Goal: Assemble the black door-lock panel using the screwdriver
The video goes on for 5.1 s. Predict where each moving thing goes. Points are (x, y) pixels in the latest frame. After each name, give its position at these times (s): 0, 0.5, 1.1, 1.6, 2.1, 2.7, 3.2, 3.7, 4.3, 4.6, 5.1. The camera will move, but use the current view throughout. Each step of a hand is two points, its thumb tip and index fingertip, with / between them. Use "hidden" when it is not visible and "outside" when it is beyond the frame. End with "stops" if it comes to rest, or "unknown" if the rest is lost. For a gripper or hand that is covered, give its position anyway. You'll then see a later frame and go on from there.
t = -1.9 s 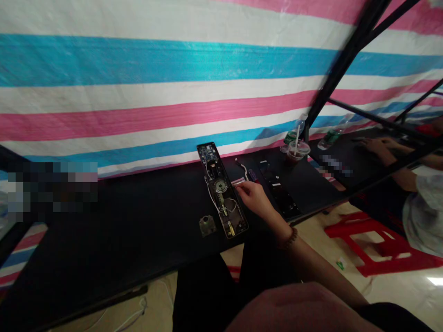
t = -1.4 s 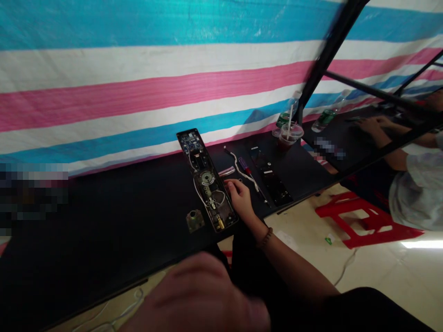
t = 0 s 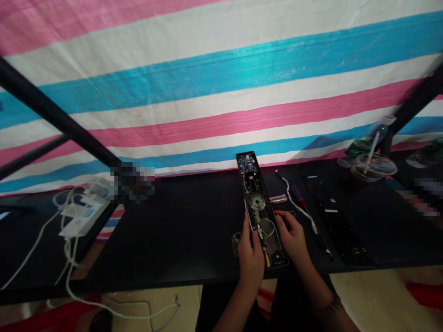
left hand: (254, 232)/(248, 214) (254, 232)/(248, 215) (254, 233)/(250, 216) (253, 231)/(250, 216) (253, 230)/(248, 216) (253, 231)/(249, 216) (254, 231)/(248, 216) (255, 231)/(246, 215) (255, 232)/(249, 214) (257, 232)/(256, 216) (256, 232)/(260, 227)

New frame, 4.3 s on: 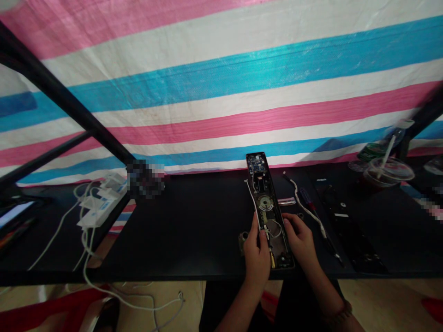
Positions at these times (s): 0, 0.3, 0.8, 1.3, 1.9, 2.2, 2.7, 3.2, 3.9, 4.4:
left hand: (262, 230)/(256, 213) (264, 231)/(263, 215) (263, 231)/(268, 226) (262, 231)/(269, 229) (260, 231)/(263, 225) (259, 230)/(257, 222) (259, 229)/(256, 219) stops
right hand: (285, 219)/(280, 218) (284, 219)/(280, 218) (284, 220)/(280, 218) (284, 220)/(280, 218) (284, 220)/(280, 218) (284, 219)/(279, 218) (284, 220)/(279, 219) (306, 229)/(301, 223) (293, 217)/(291, 211) (285, 208)/(284, 205)

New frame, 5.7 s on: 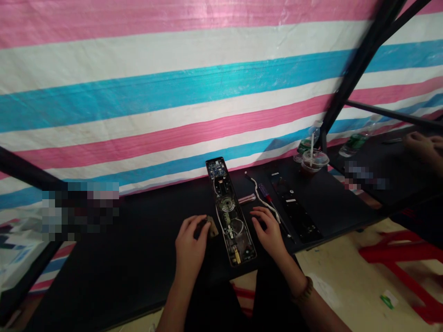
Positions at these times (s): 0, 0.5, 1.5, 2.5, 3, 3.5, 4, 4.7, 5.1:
small metal plate with hole: (210, 227) (231, 206) (228, 211) stops
white connector cable: (265, 203) (265, 203) (259, 198) (246, 200) (235, 201) (242, 198) (250, 194) (247, 194) (245, 195)
left hand: (208, 222)/(208, 217) (230, 205)/(229, 199) (227, 233)/(221, 221) stops
right hand: (255, 217)/(250, 214) (257, 220)/(251, 217) (245, 175)/(245, 175) (229, 171)/(226, 173) (225, 175)/(225, 177) (225, 176)/(223, 178) (219, 197)/(219, 196) (221, 198)/(217, 195) (220, 195)/(217, 195)

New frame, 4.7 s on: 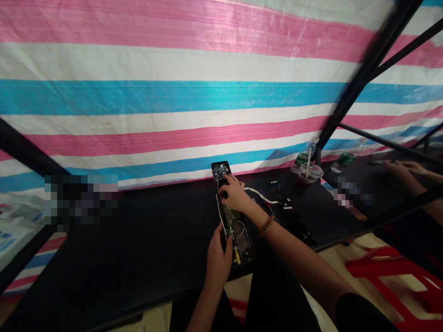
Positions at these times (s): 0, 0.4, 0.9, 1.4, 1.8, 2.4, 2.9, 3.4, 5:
black door-lock housing: (233, 215) (232, 214) (232, 216) (233, 215) (233, 214) (233, 213) (233, 212) (233, 213) (239, 193)
white connector cable: (258, 193) (258, 193) (259, 195) (259, 197) (259, 197) (259, 197) (259, 197) (259, 197) (268, 198)
black lock back cover plate: (290, 213) (290, 213) (290, 213) (290, 213) (290, 213) (290, 213) (290, 213) (290, 213) (308, 220)
left hand: (229, 235)/(224, 223) (229, 235)/(224, 222) (230, 234)/(225, 224) (229, 228)/(230, 229) (228, 227)/(229, 230) (232, 233)/(225, 221) (232, 234)/(225, 220) (233, 234)/(222, 219) (250, 214)/(254, 207)
right hand: (223, 200)/(219, 196) (222, 197)/(219, 197) (224, 196)/(218, 188) (219, 188)/(217, 177) (222, 191)/(218, 180) (217, 179)/(214, 182) (218, 179)/(214, 180) (218, 179)/(215, 182) (316, 247)/(321, 250)

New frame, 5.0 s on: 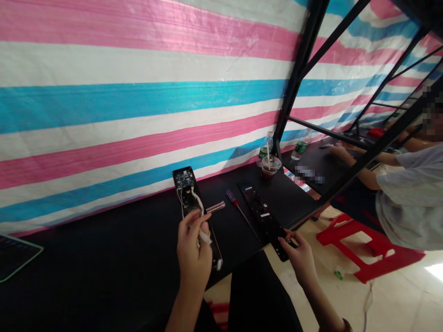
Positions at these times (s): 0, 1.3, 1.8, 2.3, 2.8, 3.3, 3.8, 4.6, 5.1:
black door-lock housing: (192, 205) (192, 205) (192, 205) (192, 205) (188, 220) (190, 219) (192, 223) stops
white connector cable: (201, 211) (175, 219) (175, 224) (191, 231) stops
black lock back cover plate: (264, 216) hidden (195, 240) (193, 223) (193, 217) (193, 215) (195, 219) stops
left hand: (205, 225)/(211, 215) (182, 224)/(174, 210) (172, 233)/(182, 222) (192, 287)/(183, 262) (192, 243)/(185, 228) (194, 239)/(185, 226) (196, 242)/(193, 227) (196, 244)/(187, 228) (196, 245)/(186, 228)

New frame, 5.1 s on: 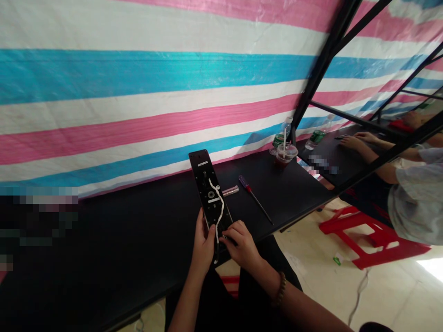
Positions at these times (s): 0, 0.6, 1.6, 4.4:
red and blue screwdriver: (253, 195) (253, 195) (254, 196) (308, 215)
left hand: (214, 222)/(203, 208) (213, 223)/(203, 208) (178, 217)/(179, 217) (221, 266)/(231, 259)
right hand: (222, 237)/(220, 239) (226, 240)/(220, 233) (251, 193)/(253, 193) (290, 219)/(279, 223)

